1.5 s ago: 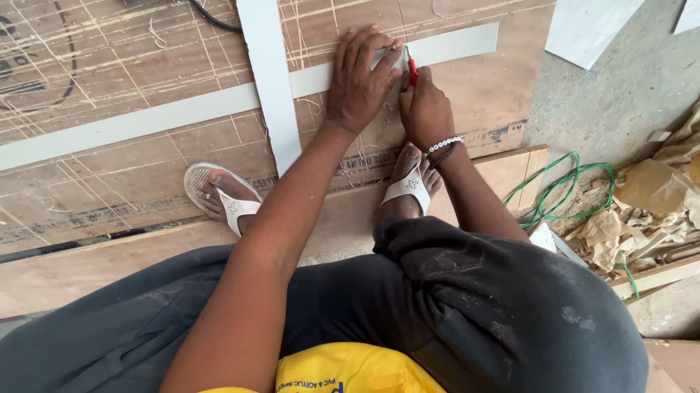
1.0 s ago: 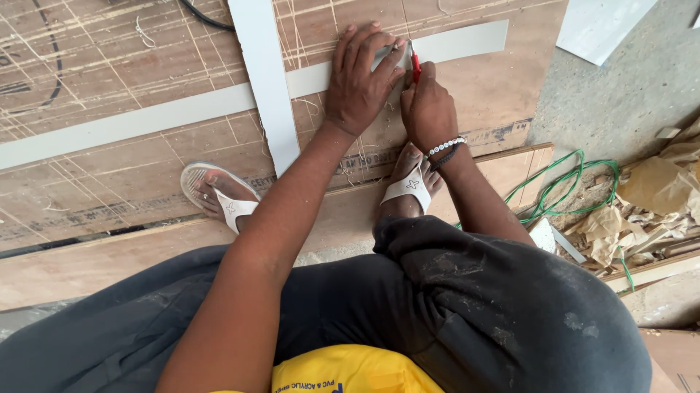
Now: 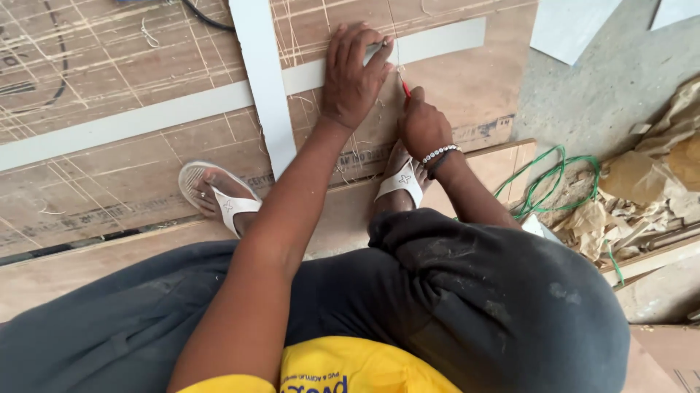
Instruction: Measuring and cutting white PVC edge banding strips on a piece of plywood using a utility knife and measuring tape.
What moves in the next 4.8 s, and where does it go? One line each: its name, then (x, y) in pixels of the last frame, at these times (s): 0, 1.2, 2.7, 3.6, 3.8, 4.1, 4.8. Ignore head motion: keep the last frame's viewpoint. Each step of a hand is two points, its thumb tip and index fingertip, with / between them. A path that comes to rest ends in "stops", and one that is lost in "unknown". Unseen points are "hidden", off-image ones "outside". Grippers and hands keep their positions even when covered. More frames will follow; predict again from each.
long white PVC edge banding strip: (238, 96) (248, 78) (252, 64) (257, 75) (257, 71) (257, 74) (255, 85)
red utility knife: (406, 88) (421, 53) (431, 58) (459, 36) (457, 37) (434, 55) (411, 44)
left hand: (390, 71)/(390, 41) (394, 72)/(393, 63) (400, 73)/(390, 78) (428, 62)/(418, 57) (420, 53)/(416, 51) (414, 51)/(409, 50) (412, 36)/(406, 32)
right hand: (404, 113)/(414, 103) (396, 72)/(404, 66) (408, 68)/(410, 70) (441, 55)/(447, 41) (434, 61)/(440, 35) (415, 73)/(427, 37) (404, 52)/(402, 32)

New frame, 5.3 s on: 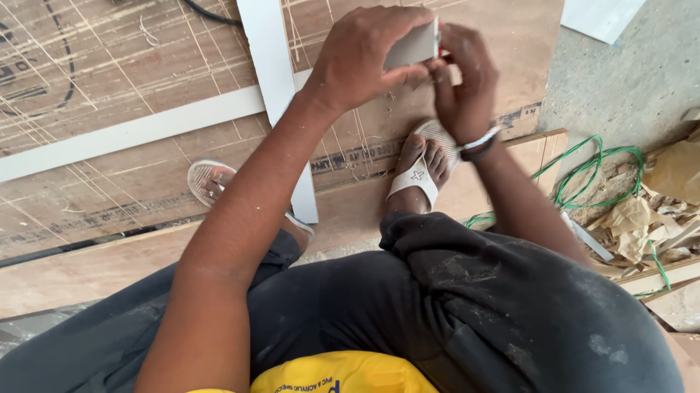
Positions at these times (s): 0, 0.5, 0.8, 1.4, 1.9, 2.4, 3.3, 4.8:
long white PVC edge banding strip: (245, 102) (240, 100) (232, 120) (227, 86) (233, 78) (220, 84) (226, 84) (257, 82)
red utility knife: (442, 51) (450, 65) (455, 73) (465, 90) (452, 99) (464, 86) (484, 65) (434, 62)
left hand: (428, 80)/(428, 15) (431, 58)/(430, 53) (418, 47)/(412, 58) (432, 63)/(423, 65) (423, 73)/(417, 68) (426, 35)/(418, 22) (413, 56)/(407, 60) (418, 54)/(415, 19)
right hand: (432, 57)/(434, 28) (452, 53)/(454, 43) (441, 42)/(437, 30) (446, 53)/(448, 72) (434, 63)/(431, 75) (441, 23)/(446, 20) (446, 72)/(458, 33) (432, 75)/(431, 75)

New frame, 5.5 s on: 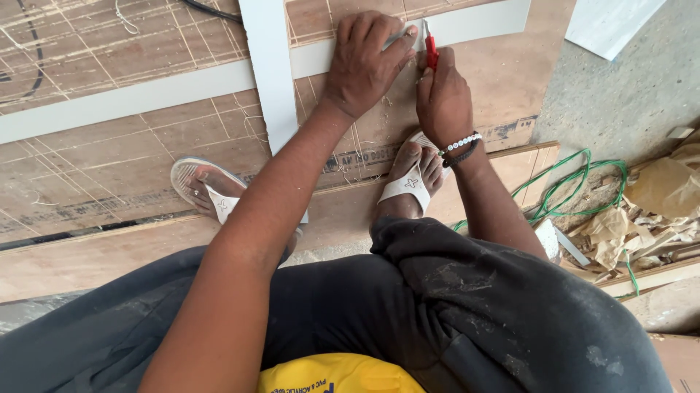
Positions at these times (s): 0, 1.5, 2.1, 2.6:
red utility knife: (431, 50) (430, 61) (427, 52) (426, 75)
right hand: (428, 70)/(429, 62) (425, 80)/(423, 66) (420, 79)/(432, 61) (425, 101)/(431, 89)

